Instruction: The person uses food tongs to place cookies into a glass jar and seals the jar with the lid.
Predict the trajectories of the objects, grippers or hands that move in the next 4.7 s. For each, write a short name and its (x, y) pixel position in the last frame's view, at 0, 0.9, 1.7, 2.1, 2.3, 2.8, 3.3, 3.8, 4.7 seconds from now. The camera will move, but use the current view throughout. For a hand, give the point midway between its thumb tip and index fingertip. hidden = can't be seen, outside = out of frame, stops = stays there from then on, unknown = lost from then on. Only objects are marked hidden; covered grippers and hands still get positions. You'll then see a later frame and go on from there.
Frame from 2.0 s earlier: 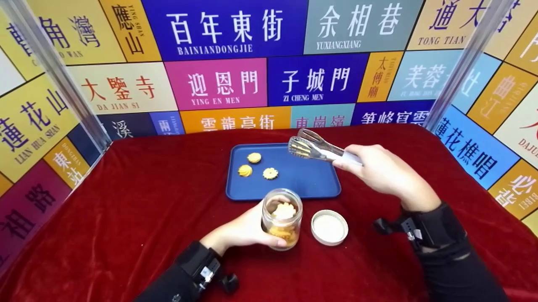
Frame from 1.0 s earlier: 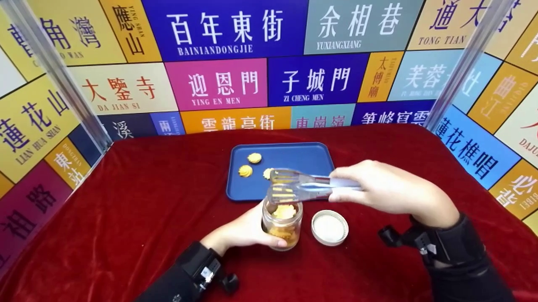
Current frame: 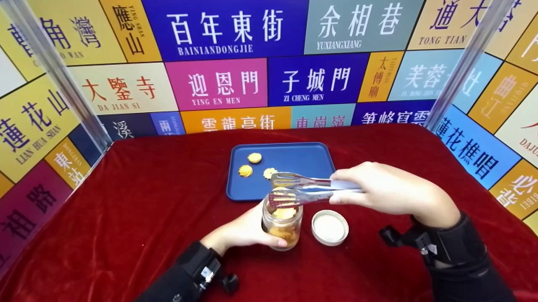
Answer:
metal tongs with white handles: (319, 189) (324, 161) (306, 177) (294, 175) (292, 174) (295, 175) (309, 175) (317, 162) (325, 151)
small yellow cookie: (282, 193) (284, 211) stops
small yellow cookie: (270, 174) (270, 174) (270, 174) (270, 174) (271, 173) (278, 173) (288, 173) (292, 158) (294, 144)
right hand: (337, 196) (339, 169) (321, 183) (308, 180) (304, 177) (308, 179) (322, 180) (329, 168) (343, 160)

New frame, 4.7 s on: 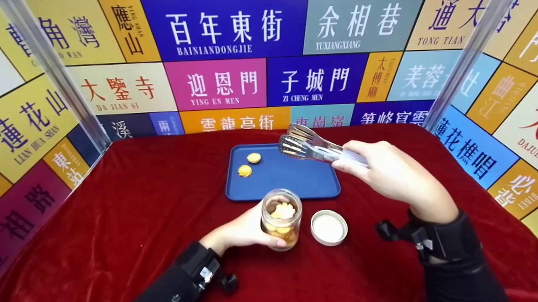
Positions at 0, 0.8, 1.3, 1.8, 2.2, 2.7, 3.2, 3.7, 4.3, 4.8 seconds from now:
metal tongs with white handles: (324, 151) (318, 188) (319, 189) (320, 189) (319, 186) (322, 173) (322, 167) (299, 151) (277, 154) (271, 160)
small yellow cookie: (293, 144) (281, 190) (283, 193) (284, 193) (282, 211) stops
right hand: (342, 160) (337, 194) (338, 197) (337, 196) (338, 195) (339, 180) (338, 173) (314, 159) (288, 158) (282, 163)

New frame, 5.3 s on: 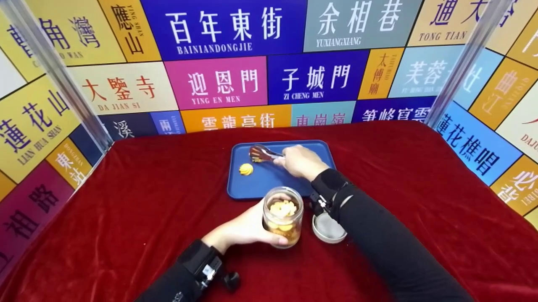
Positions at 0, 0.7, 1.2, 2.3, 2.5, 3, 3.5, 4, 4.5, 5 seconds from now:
metal tongs with white handles: (274, 157) (291, 145) (310, 143) (320, 157) (320, 166) (322, 173) (322, 174) (320, 173) (322, 159) (320, 160)
small yellow cookie: (256, 156) (264, 138) (275, 131) (276, 156) (275, 166) (278, 178) (284, 208) stops
right hand: (285, 159) (302, 151) (323, 150) (342, 166) (342, 174) (344, 181) (343, 183) (342, 182) (337, 168) (335, 168)

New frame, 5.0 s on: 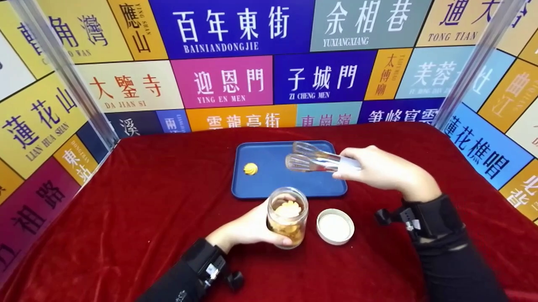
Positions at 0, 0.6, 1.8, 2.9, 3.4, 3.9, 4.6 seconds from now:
metal tongs with white handles: (326, 161) (297, 172) (269, 168) (321, 173) (327, 174) (329, 172) (338, 155)
golden swirl cookie: (250, 169) (250, 169) (251, 168) (301, 174) (306, 174) (307, 173) (311, 153)
right hand: (341, 169) (315, 179) (280, 170) (333, 178) (339, 178) (342, 177) (351, 161)

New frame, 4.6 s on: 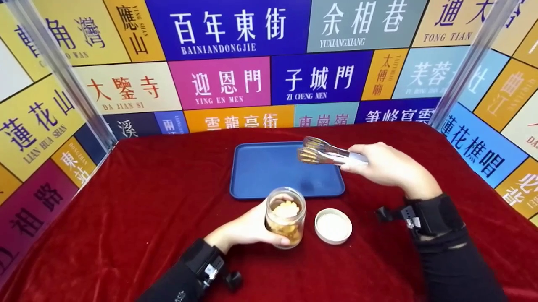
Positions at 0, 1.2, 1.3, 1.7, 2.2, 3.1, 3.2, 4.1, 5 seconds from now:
metal tongs with white handles: (335, 155) hidden hidden (320, 187) hidden (360, 148) (365, 151) (371, 169) (373, 177)
golden swirl cookie: (308, 154) (286, 187) (285, 191) (285, 195) (285, 203) stops
right hand: (348, 160) (340, 191) (339, 193) (340, 195) (341, 194) (369, 156) (373, 159) (378, 177) (376, 179)

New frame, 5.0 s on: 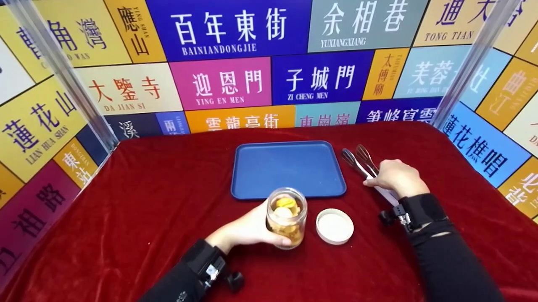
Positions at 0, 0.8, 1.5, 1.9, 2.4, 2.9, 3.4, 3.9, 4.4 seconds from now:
round white jar lid: (335, 226) (335, 226) (334, 227) (331, 221) (332, 200) (327, 199) (326, 197) (310, 185) (288, 197)
right hand: (378, 179) (366, 174) (334, 226) (335, 221) (335, 198) (328, 197) (326, 194) (307, 183) (282, 196)

